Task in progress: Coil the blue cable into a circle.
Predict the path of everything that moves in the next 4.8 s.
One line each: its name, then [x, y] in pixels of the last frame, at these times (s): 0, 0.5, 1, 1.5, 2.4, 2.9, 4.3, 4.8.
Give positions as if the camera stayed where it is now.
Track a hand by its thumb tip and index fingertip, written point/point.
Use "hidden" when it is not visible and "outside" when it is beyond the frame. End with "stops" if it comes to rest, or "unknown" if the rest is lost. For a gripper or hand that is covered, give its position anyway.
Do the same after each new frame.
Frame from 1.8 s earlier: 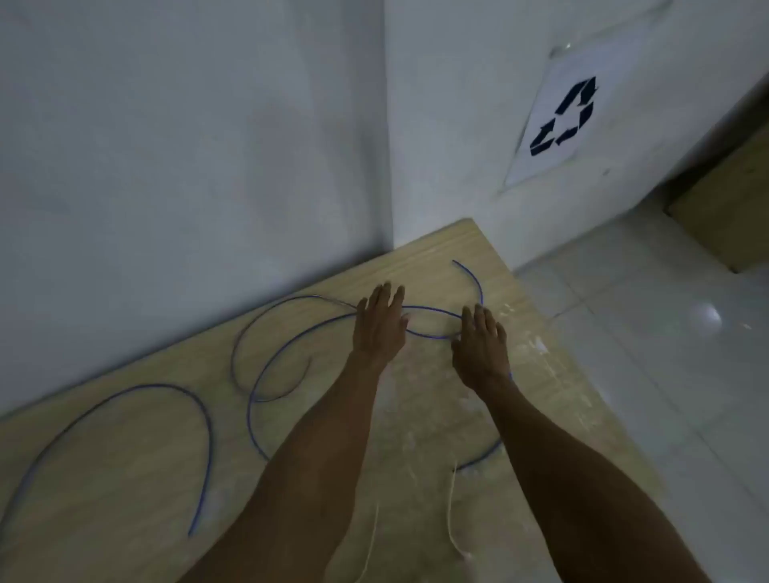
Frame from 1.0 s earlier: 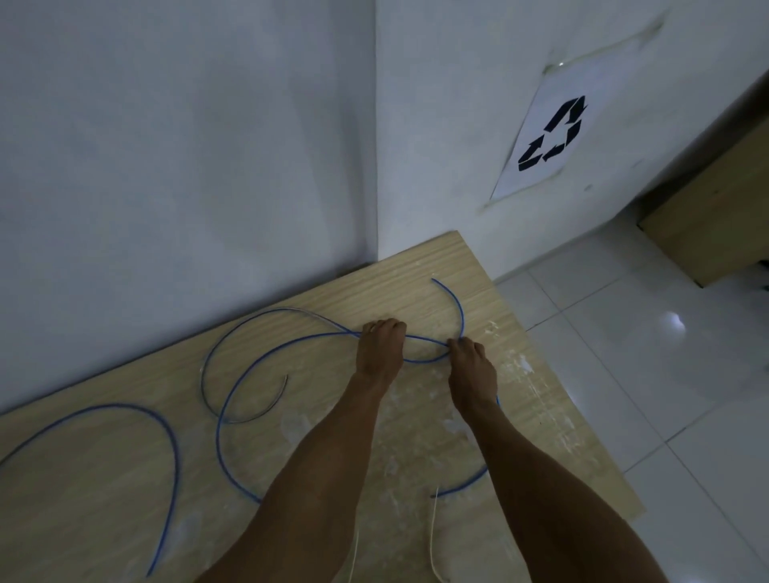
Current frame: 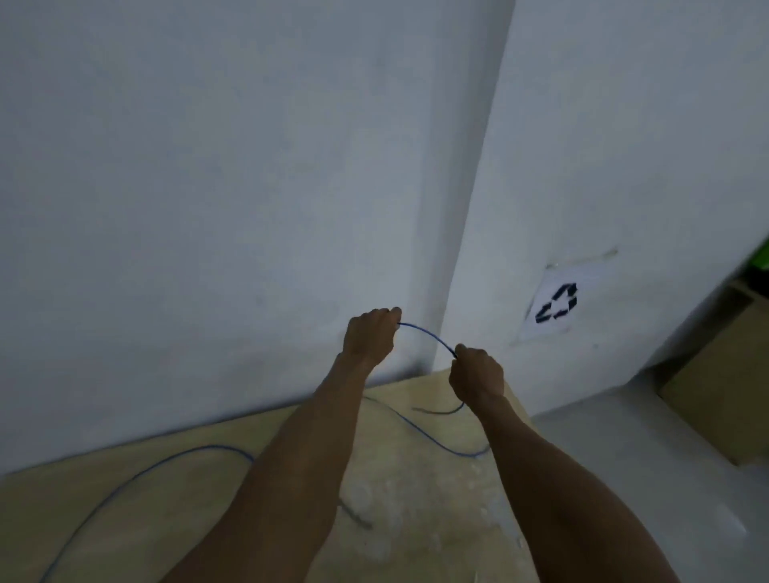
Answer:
blue cable: [408, 325] [228, 199] [51, 157] [98, 234] [118, 191] [121, 295] [134, 286] [137, 281]
left hand: [392, 319]/[392, 323] [186, 208]/[189, 219] outside [69, 270]/[62, 272] [74, 232]/[114, 230] [93, 253]/[114, 237] [123, 228]/[139, 199] [122, 222]/[137, 195]
right hand: [462, 363]/[460, 362] [350, 266]/[356, 265] [240, 229]/[253, 252] [256, 155]/[266, 189] [237, 244]/[240, 249] [219, 236]/[190, 210] [197, 214]/[195, 198] [201, 211]/[198, 192]

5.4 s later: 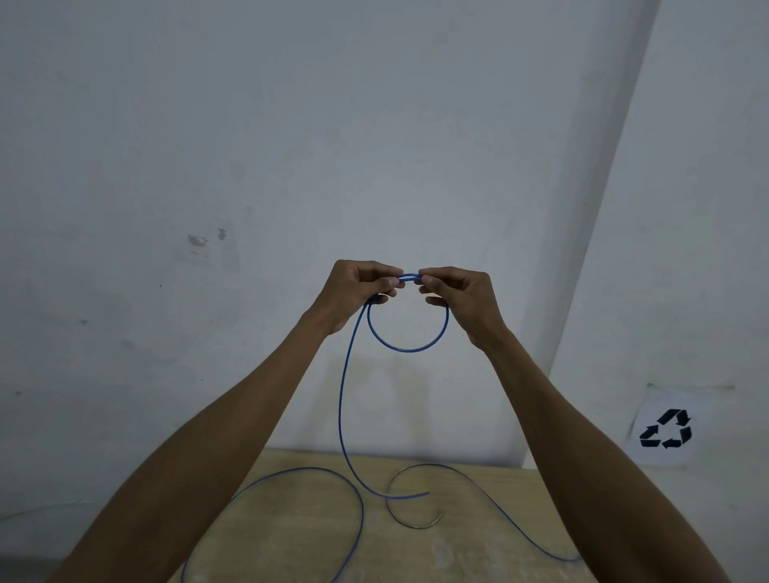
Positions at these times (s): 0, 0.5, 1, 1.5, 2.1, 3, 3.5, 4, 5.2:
blue cable: [369, 315] [368, 304] [389, 293] [358, 339] [363, 347] [388, 310] [393, 323] [379, 327] [384, 327]
left hand: [391, 281]/[397, 274] [382, 270]/[385, 262] [395, 262]/[394, 254] [372, 299]/[377, 293] [380, 299]/[387, 292] [386, 296]/[390, 287] [394, 302]/[400, 295] [385, 300]/[396, 289] [387, 303]/[392, 289]
right hand: [427, 280]/[421, 274] [413, 294]/[429, 280] [393, 386]/[397, 400] [434, 354]/[448, 338] [430, 314]/[423, 312] [429, 302]/[430, 292] [438, 301]/[440, 295] [433, 308]/[432, 302] [444, 292]/[440, 287]

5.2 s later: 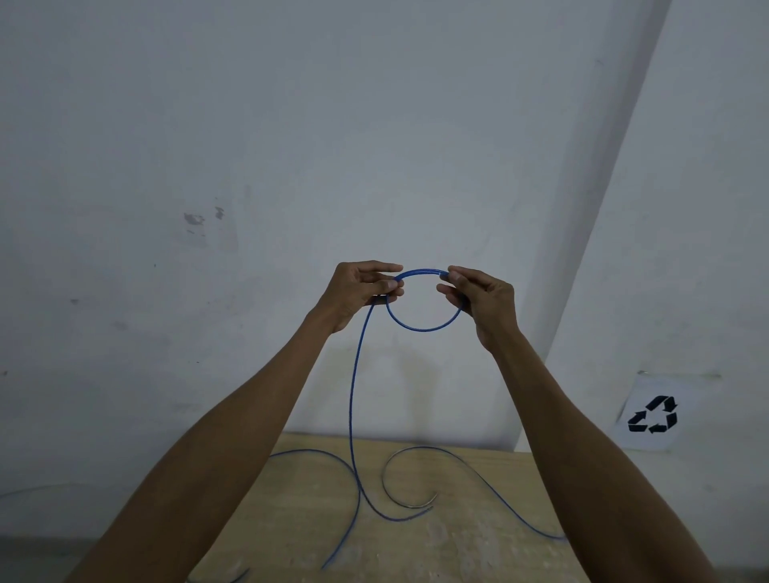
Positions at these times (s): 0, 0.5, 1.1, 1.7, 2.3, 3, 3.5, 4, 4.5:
blue cable: [389, 310] [386, 313] [398, 291] [377, 340] [392, 348] [396, 362] [399, 366] stops
left hand: [393, 286]/[398, 273] [398, 286]/[400, 279] [399, 269]/[398, 263] [378, 299]/[378, 292] [390, 301]/[391, 294] [396, 308]/[397, 294] [399, 312]/[402, 300] [399, 318]/[406, 304] [398, 319]/[404, 305]
right hand: [451, 277]/[447, 271] [442, 285]/[440, 281] [407, 371]/[415, 390] [443, 331]/[441, 327] [446, 309]/[440, 298] [435, 309]/[433, 303] [436, 313]/[434, 309] [435, 316]/[435, 309] [423, 317]/[425, 309]

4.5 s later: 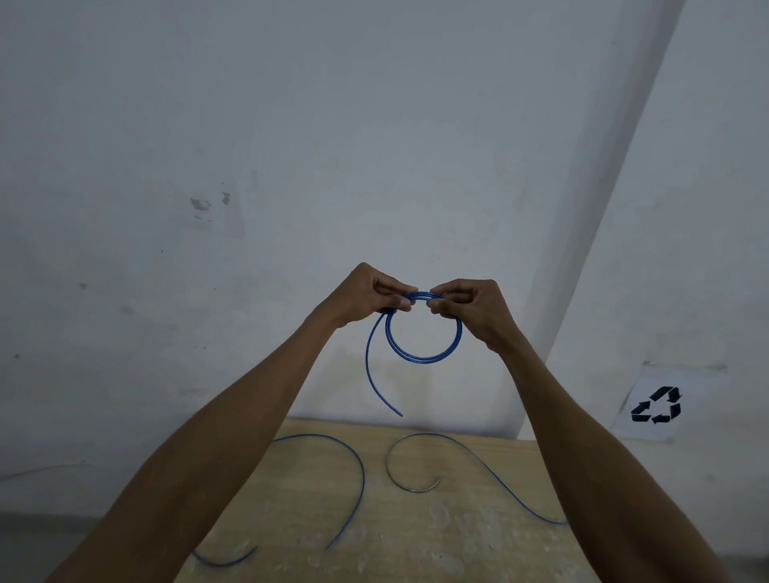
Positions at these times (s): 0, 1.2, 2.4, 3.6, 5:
blue cable: [406, 357] [409, 343] [414, 361] [400, 325] [407, 328]
left hand: [406, 305]/[412, 291] [401, 296]/[399, 290] [390, 297]/[392, 292] [386, 293]/[383, 281] [391, 296]/[388, 285]
right hand: [431, 304]/[433, 295] [434, 288]/[435, 279] [438, 306]/[440, 300] [439, 300]/[449, 293] [472, 303]/[484, 289]

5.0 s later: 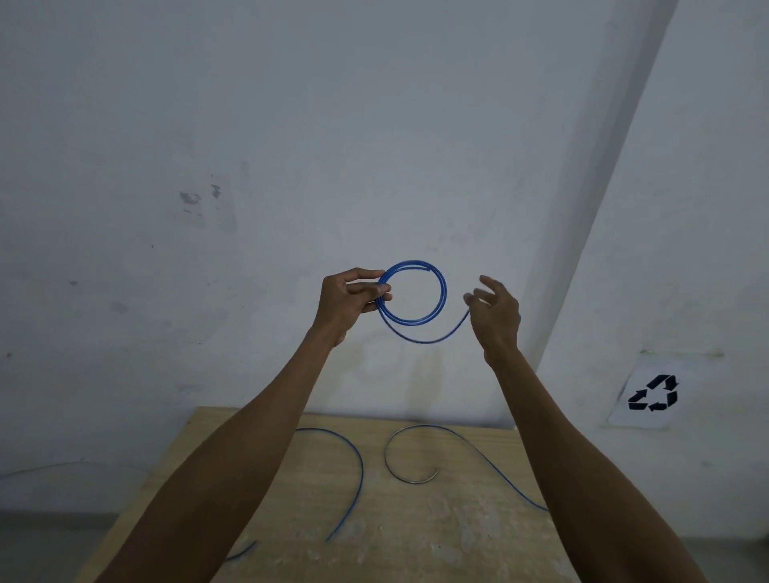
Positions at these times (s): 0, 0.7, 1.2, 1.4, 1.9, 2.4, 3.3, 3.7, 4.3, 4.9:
blue cable: [401, 321] [398, 358] [407, 363] [409, 366] [413, 365] [409, 357] [412, 351] [410, 334] [408, 327] [408, 348]
left hand: [384, 289]/[382, 278] [387, 295]/[396, 287] [389, 296]/[398, 288] [386, 296]/[393, 288] [372, 300]/[378, 293] [400, 299]/[404, 293] [401, 304]/[403, 290] [392, 301]/[393, 278] [390, 297]/[390, 277] [395, 304]/[399, 282]
right hand: [467, 295]/[480, 280] [431, 308]/[426, 295] [431, 308]/[429, 296] [433, 310]/[431, 300] [434, 312]/[435, 305] [433, 309]/[435, 300] [443, 303]/[441, 292] [438, 319]/[440, 294] [440, 308]/[441, 303] [433, 301]/[435, 291]

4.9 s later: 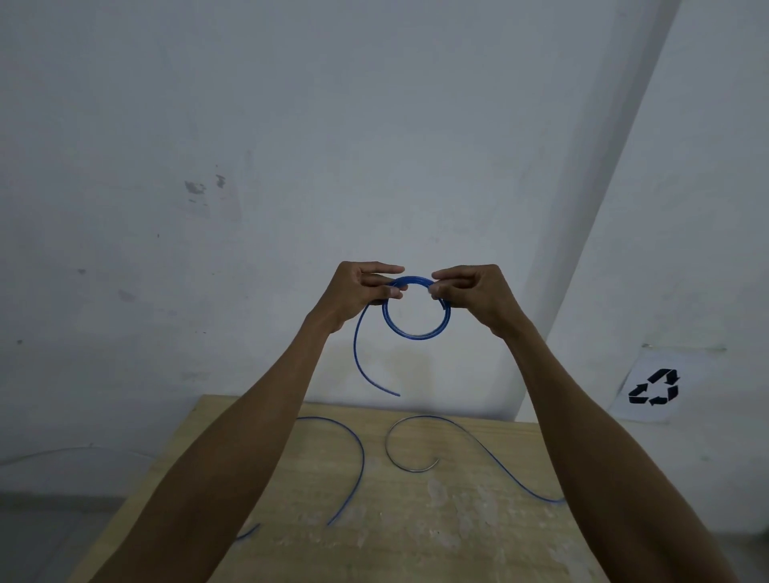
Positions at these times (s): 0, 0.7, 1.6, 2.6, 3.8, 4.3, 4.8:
blue cable: [408, 337] [408, 324] [419, 343] [449, 317] [378, 323] [348, 328] [393, 302]
left hand: [396, 292]/[400, 271] [390, 285]/[386, 268] [374, 277]/[376, 268] [356, 296]/[355, 273] [384, 310]/[391, 300] [357, 297]/[358, 297] [393, 288]/[404, 291]
right hand: [435, 290]/[436, 280] [436, 288]/[441, 275] [438, 314]/[435, 295] [452, 321]/[444, 320] [448, 295]/[442, 292] [463, 324]/[465, 323] [440, 300]/[444, 301]

